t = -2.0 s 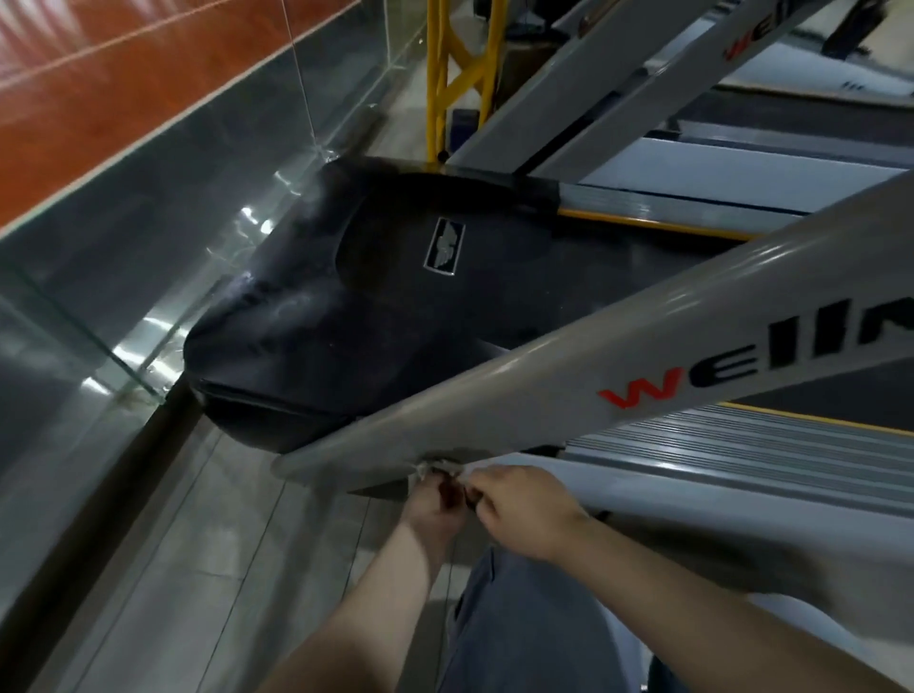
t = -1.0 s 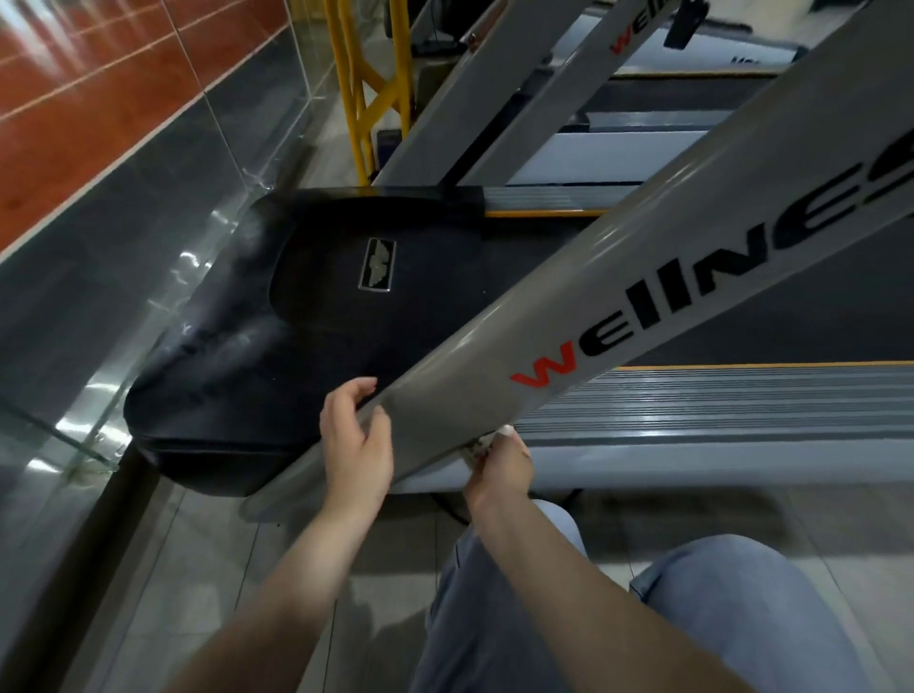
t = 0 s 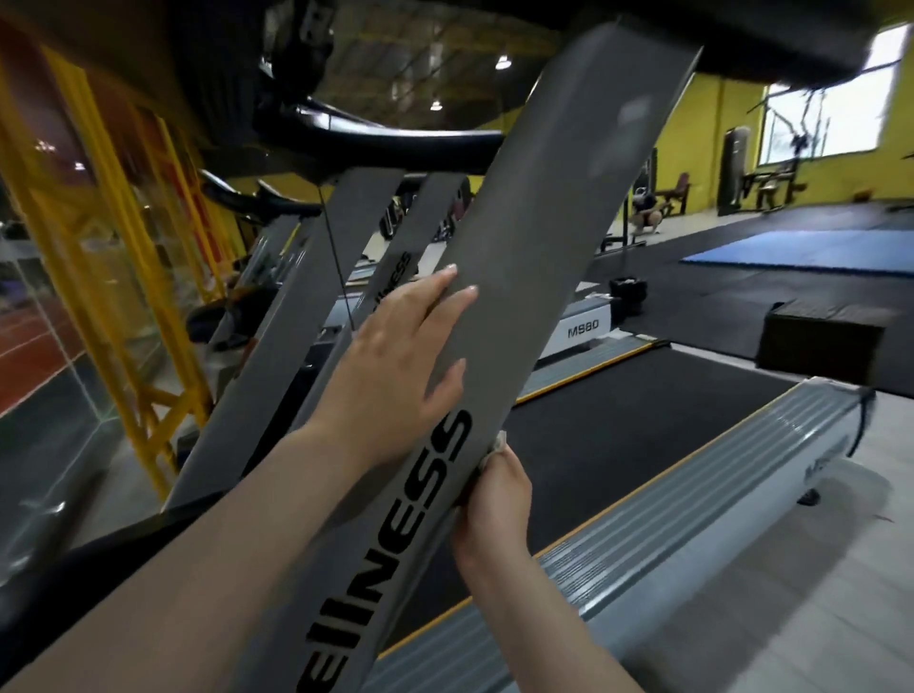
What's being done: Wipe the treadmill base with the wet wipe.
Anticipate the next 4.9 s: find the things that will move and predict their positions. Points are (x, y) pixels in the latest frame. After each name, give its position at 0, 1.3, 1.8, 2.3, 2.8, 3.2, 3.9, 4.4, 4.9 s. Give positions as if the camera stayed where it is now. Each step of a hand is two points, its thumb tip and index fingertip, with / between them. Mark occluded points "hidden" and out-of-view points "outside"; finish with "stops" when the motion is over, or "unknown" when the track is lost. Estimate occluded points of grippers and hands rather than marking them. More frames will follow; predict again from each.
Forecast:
white wet wipe: (496, 444) (563, 313) (415, 592) (387, 657) (375, 675) (368, 685) (398, 691) (405, 666) (497, 603)
left hand: (457, 360)/(463, 290) (533, 237)/(544, 180) (507, 242)/(522, 231) (379, 527)/(409, 503) outside outside outside outside outside
right hand: (480, 443)/(452, 438) (566, 317)/(551, 291) (423, 569)/(395, 595) (395, 637)/(381, 677) outside/(384, 683) outside/(349, 687) outside outside/(394, 663) (473, 638)/(490, 597)

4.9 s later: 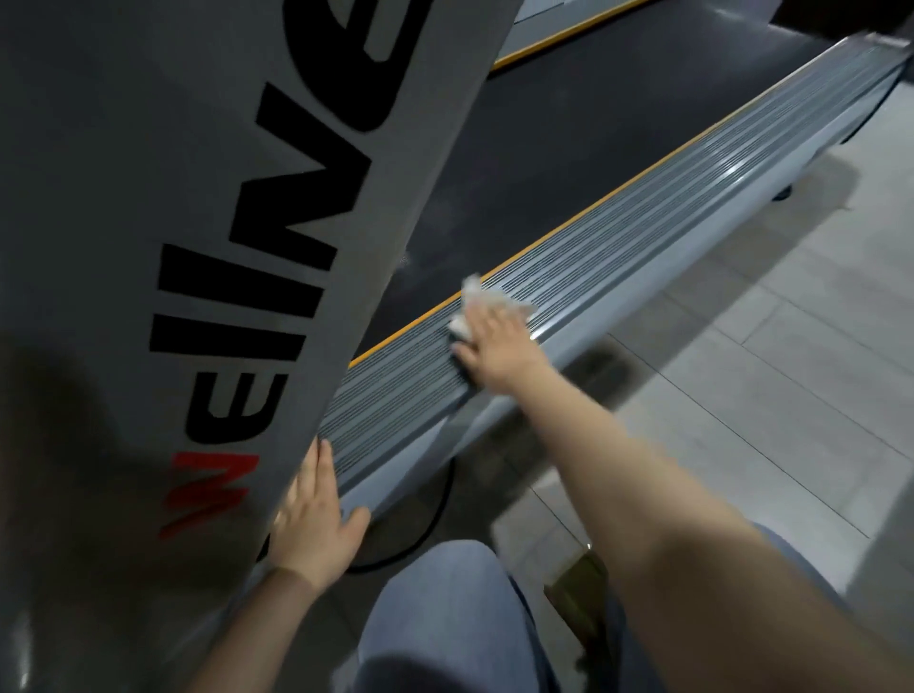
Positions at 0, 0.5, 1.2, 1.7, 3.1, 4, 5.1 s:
white wet wipe: (483, 306) (417, 367) (471, 316) (546, 259) (605, 237) (607, 239) (624, 248)
left hand: (358, 491)/(314, 430) (322, 483)/(307, 434) (307, 479)/(273, 451) (339, 461)/(320, 422) (545, 244)/(538, 236) (546, 246)/(541, 241) (550, 245)/(545, 227)
right hand: (456, 343)/(471, 301) (402, 422)/(401, 360) (448, 355)/(454, 312) (515, 293)/(531, 259) (614, 259)/(590, 254) (637, 273)/(610, 257) (632, 274)/(631, 260)

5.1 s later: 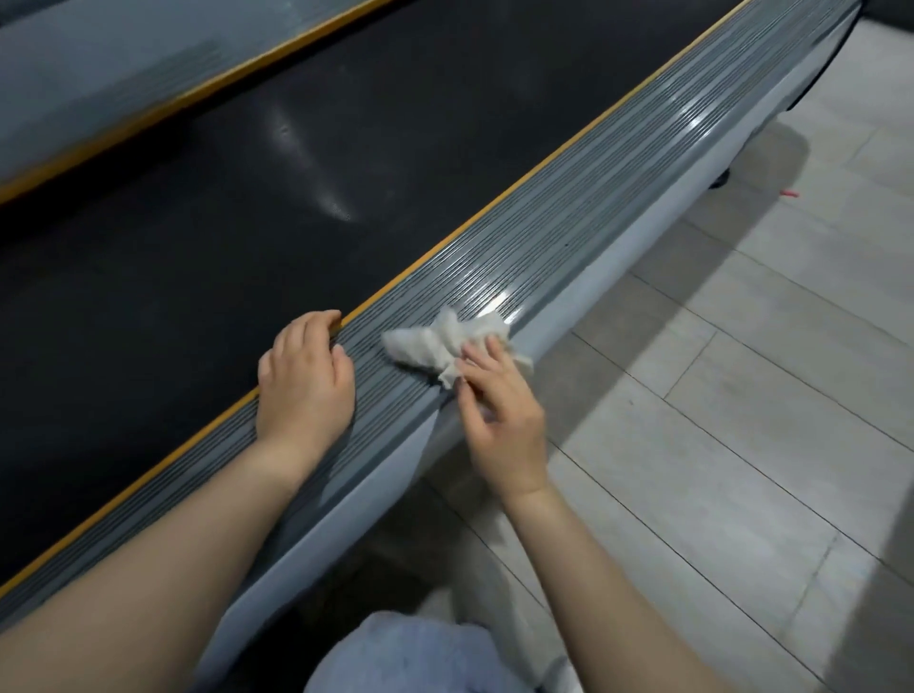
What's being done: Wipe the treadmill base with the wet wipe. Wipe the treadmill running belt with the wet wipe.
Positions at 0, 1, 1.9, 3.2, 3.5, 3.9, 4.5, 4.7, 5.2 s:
white wet wipe: (450, 346) (610, 300) (506, 407) (382, 447) (415, 494) (361, 521) (340, 570) (229, 614) outside
left hand: (337, 347)/(335, 314) (393, 370)/(428, 333) (334, 436)/(356, 400) (205, 553)/(243, 492) (202, 548)/(242, 490) (204, 547)/(244, 489) (206, 548)/(246, 491) (181, 559)/(214, 501) outside/(2, 641)
right hand: (464, 385)/(460, 364) (593, 282)/(556, 293) (485, 388)/(458, 390) (362, 496)/(406, 442) (399, 514)/(404, 502) (359, 537)/(368, 521) (362, 569)/(357, 552) (260, 607)/(248, 598) (185, 692)/(172, 688)

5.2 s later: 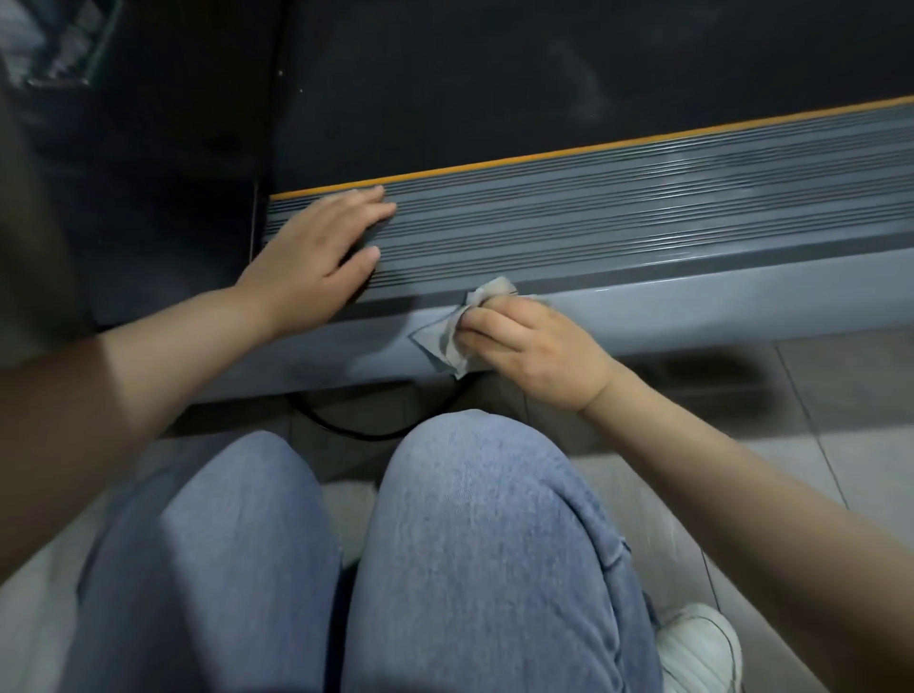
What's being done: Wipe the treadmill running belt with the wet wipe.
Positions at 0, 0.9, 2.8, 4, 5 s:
white wet wipe: (457, 330) (300, 334) (241, 393) (144, 378) outside
left hand: (372, 249)/(386, 210) (302, 221)/(309, 185) (257, 354)/(246, 367) (207, 405)/(189, 393) outside
right hand: (476, 334)/(464, 326) (341, 375)/(337, 361) (361, 269)/(352, 214) (361, 268)/(351, 211) outside

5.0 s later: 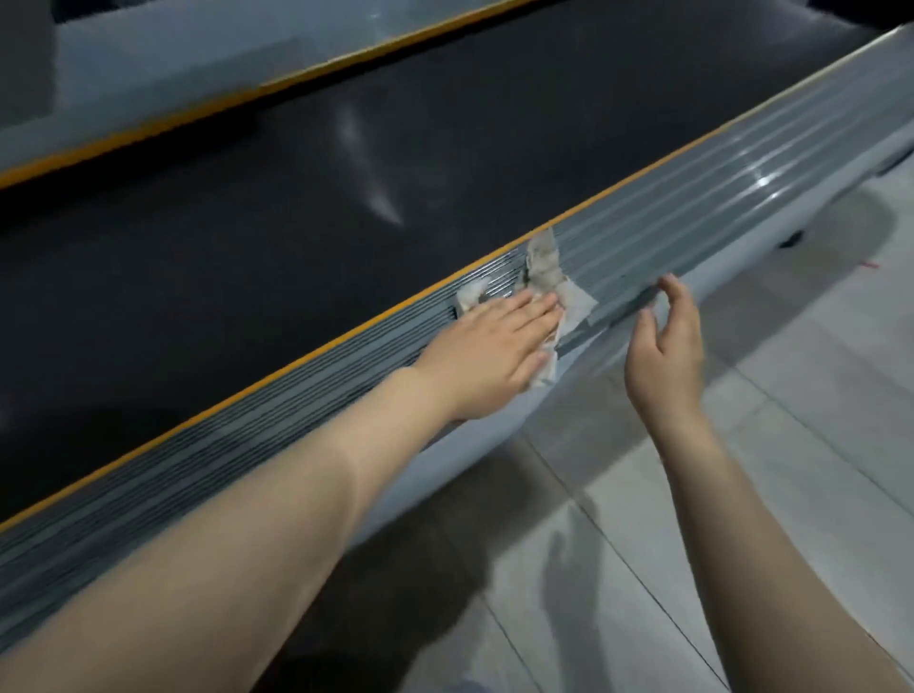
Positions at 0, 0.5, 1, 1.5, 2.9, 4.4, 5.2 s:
white wet wipe: (543, 293) (612, 228) (691, 154) (743, 151) (750, 117) (791, 118) (883, 48)
left hand: (544, 344)/(557, 297) (586, 236)/(625, 186) (563, 215)/(569, 191) (604, 231)/(605, 201) (702, 75)/(709, 60) (748, 93)/(756, 81) (792, 85)/(791, 69)
right hand: (648, 314)/(659, 281) (604, 232)/(611, 186) (657, 184)/(661, 149) (714, 159)/(732, 139) (740, 137)/(734, 96) (763, 136)/(783, 88) (865, 56)/(885, 36)

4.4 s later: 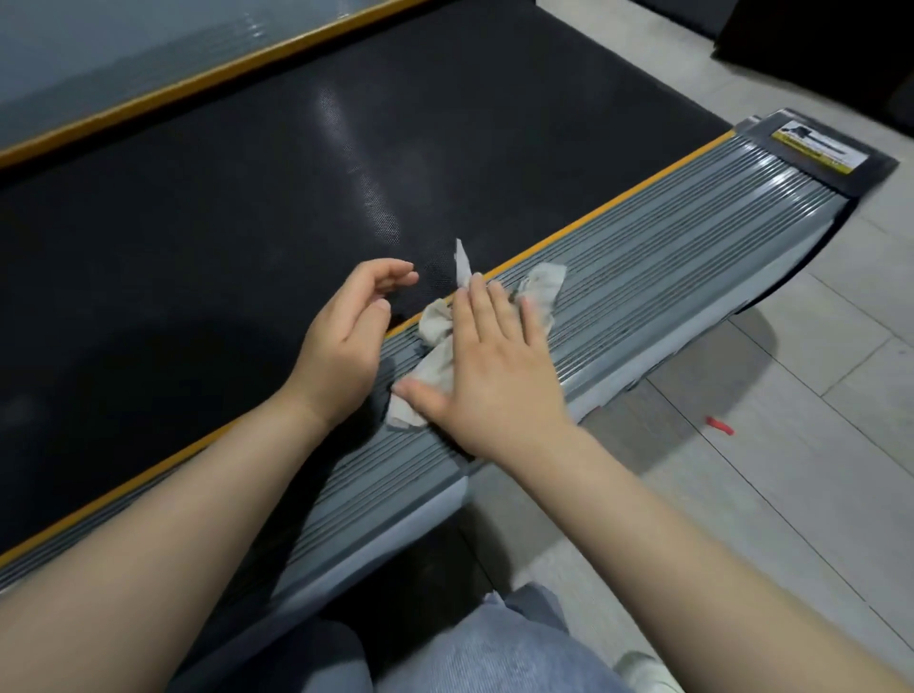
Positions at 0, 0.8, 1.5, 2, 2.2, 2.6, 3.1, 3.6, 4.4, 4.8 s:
white wet wipe: (460, 336) (672, 182) (656, 237) (610, 328) (740, 228) (438, 404) (221, 503) (258, 631) (288, 647) (397, 549)
left hand: (378, 306)/(411, 274) (452, 292)/(471, 252) (561, 289)/(596, 256) (542, 277)/(565, 244) (531, 259)/(557, 230) (360, 406)/(394, 355) (126, 548)/(173, 475) (115, 578)/(178, 513) (91, 589)/(180, 514) (126, 581)/(194, 507)
right hand: (395, 378)/(463, 279) (636, 199)/(685, 157) (648, 266)/(649, 216) (599, 367)/(587, 301) (715, 244)/(733, 209) (423, 461)/(413, 391) (222, 567)/(186, 528) (279, 617)/(282, 620) (252, 609)/(244, 587) (367, 505)/(431, 501)

